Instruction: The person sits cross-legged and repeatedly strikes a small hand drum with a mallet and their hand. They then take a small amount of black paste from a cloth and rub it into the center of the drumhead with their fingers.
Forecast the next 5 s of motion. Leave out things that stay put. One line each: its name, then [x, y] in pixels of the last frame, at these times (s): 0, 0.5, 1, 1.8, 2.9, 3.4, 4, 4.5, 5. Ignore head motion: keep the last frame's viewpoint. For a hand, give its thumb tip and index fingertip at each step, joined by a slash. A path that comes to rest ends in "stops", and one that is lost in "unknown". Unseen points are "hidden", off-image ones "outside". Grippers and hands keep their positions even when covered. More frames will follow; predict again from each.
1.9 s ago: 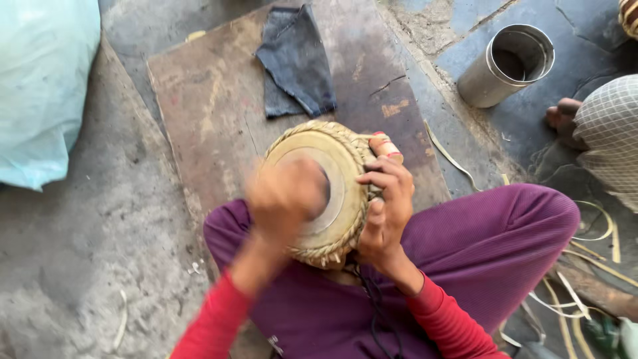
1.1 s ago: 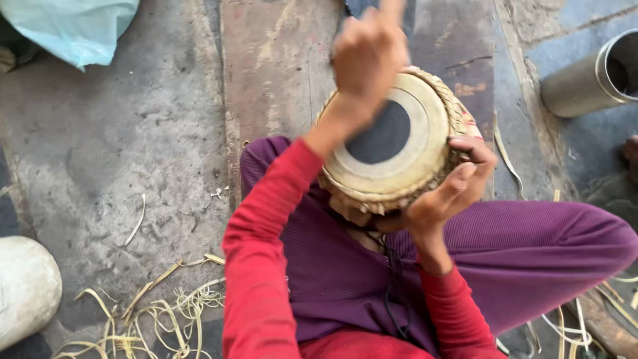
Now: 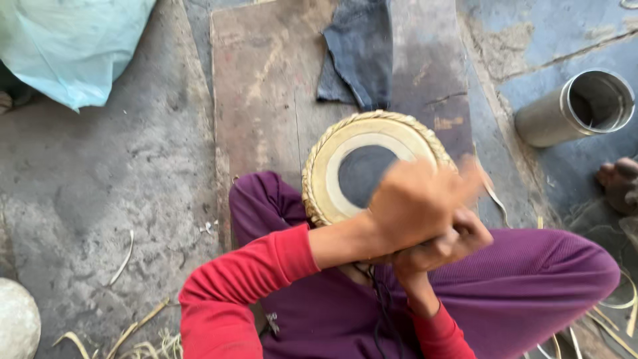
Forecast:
small tabla hand drum: [375, 177] [390, 209] [386, 212] [353, 177] [345, 167] [350, 184] [349, 183] [347, 185] [346, 176]
left hand: [392, 84]/[384, 88] [427, 143]/[421, 137] [427, 149]/[420, 144] [402, 137]/[395, 140] [387, 120]/[385, 120] [340, 89]/[334, 93] [359, 146]/[351, 154] [319, 131]/[318, 137] [368, 184]/[353, 188]
right hand: [450, 223]/[460, 214] [553, 277]/[568, 211] outside/[599, 153] [423, 210]/[426, 154] [421, 199]/[429, 151] [418, 198]/[416, 155] [413, 201]/[402, 163] [411, 180]/[397, 154] [427, 162]/[403, 144]

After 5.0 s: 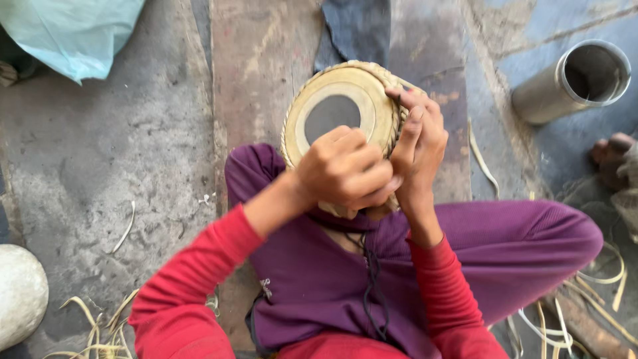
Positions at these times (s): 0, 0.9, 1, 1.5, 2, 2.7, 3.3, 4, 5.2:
small tabla hand drum: [341, 128] [375, 152] [372, 153] [374, 148] [361, 161] [379, 149] [397, 142] [393, 150] [397, 150]
left hand: [363, 138]/[347, 142] [388, 154]/[369, 163] [392, 159]/[375, 165] [319, 146]/[320, 118] [296, 180]/[287, 168] [349, 154]/[352, 131] [379, 158]/[385, 129] [366, 160]/[374, 134] [368, 150]/[370, 117]
right hand: [422, 111]/[398, 95] [467, 136]/[449, 121] [465, 147]/[465, 133] [354, 154]/[369, 132] [361, 138]/[371, 110] [348, 194]/[361, 153] [417, 153]/[419, 142] [415, 172]/[409, 167] [398, 175]/[402, 156]

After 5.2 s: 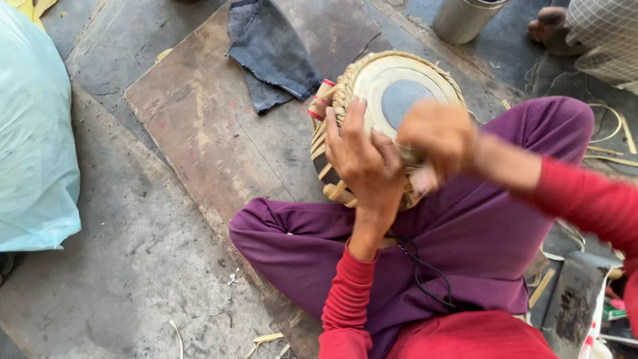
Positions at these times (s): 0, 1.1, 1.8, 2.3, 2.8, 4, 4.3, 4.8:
small tabla hand drum: [399, 118] [386, 111] [373, 134] [374, 136] [373, 132] [369, 131] [379, 104] [381, 100]
left hand: [371, 134]/[356, 103] [337, 122]/[321, 98] [313, 164]/[303, 132] [341, 172]/[321, 155] [368, 168]/[371, 145] [353, 159]/[326, 137] [353, 145]/[314, 129] [364, 127]/[335, 111]
right hand: [408, 141]/[402, 122] [407, 127]/[401, 93] [380, 105]/[372, 64] [519, 45]/[468, 57] [501, 51]/[452, 65] [394, 116]/[386, 93] [386, 85]/[383, 64] [380, 68]/[380, 47]

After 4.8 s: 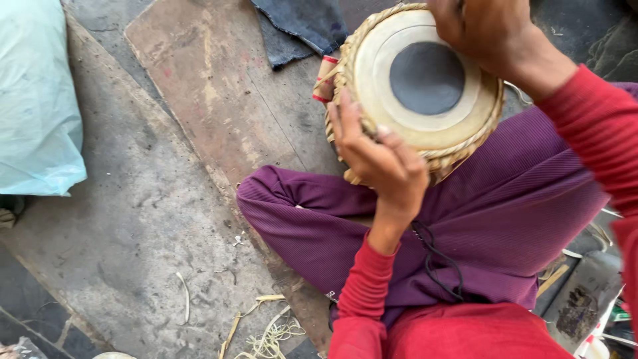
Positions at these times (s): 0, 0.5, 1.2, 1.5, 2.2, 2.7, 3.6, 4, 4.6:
small tabla hand drum: [421, 86] [425, 78] [423, 77] [423, 77] [432, 66] [425, 75] [420, 123] stops
smooth black polishing stone: hidden hidden hidden hidden hidden hidden hidden [405, 166] [400, 184]
left hand: [394, 118]/[362, 95] [399, 122]/[378, 104] [389, 126]/[362, 119] [411, 124]/[378, 110] [426, 113]/[373, 114] [425, 127]/[385, 151] [412, 170]/[376, 163] [426, 157]/[391, 150] [440, 175]/[388, 181]
right hand: [423, 40]/[426, 11] [424, 47]/[427, 21] [419, 85]/[421, 61] [410, 69]/[412, 46] [392, 25]/[395, 4] [390, 29]/[394, 9] [387, 55]/[387, 45] outside/[580, 32] [482, 192]/[512, 126]

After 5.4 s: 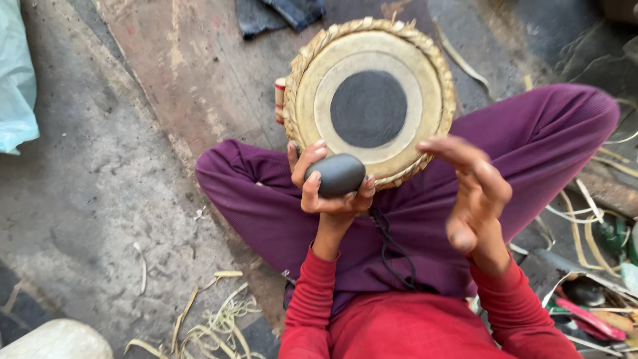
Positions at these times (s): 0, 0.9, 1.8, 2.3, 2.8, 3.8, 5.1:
small tabla hand drum: [369, 107] [370, 106] [370, 106] [370, 106] [370, 106] [371, 106] [291, 111]
smooth black polishing stone: [335, 176] [325, 175] [280, 196] [278, 204] [304, 178] [308, 150] hidden
left hand: [370, 176]/[318, 178] [360, 176]/[307, 173] [262, 185]/[249, 182] [260, 190]/[255, 190] [302, 159]/[285, 161] [304, 137]/[283, 140] [289, 58]/[284, 66]
right hand: [414, 233]/[429, 162] [421, 180]/[443, 122] [569, 274]/[522, 156] [540, 299]/[628, 201] [464, 140]/[505, 78] [436, 136]/[465, 69] [344, 110]/[344, 58]

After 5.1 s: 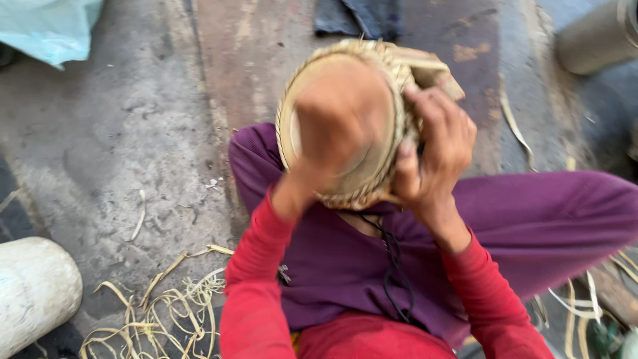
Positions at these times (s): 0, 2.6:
small tabla hand drum: [354, 125] [428, 93]
left hand: [368, 76]/[362, 82] outside
right hand: [406, 141]/[418, 92] [523, 87]/[515, 70]

